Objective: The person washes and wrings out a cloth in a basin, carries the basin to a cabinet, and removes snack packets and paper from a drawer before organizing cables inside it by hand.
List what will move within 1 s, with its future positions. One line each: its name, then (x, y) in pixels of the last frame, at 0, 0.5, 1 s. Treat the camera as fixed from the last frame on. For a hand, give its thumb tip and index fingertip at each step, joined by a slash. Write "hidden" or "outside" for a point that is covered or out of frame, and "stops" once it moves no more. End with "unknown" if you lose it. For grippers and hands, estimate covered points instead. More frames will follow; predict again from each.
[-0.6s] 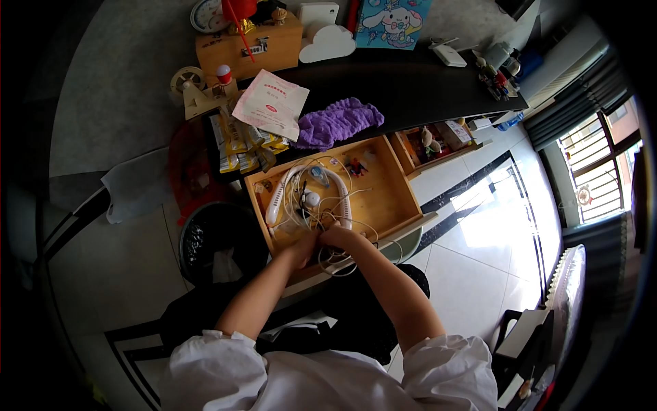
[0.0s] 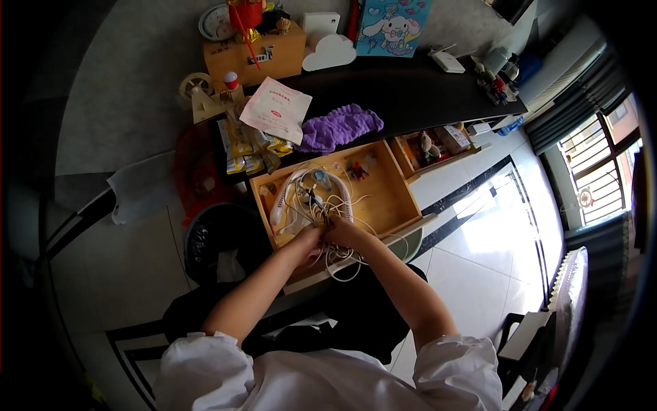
bundle of tangled cables: (324, 221) (336, 217) (358, 207)
left hand: (327, 223)/(332, 228) (336, 222)/(340, 219) (359, 214)/(362, 210)
right hand: (321, 237)/(327, 224) (332, 233)/(338, 214) (357, 231)/(361, 207)

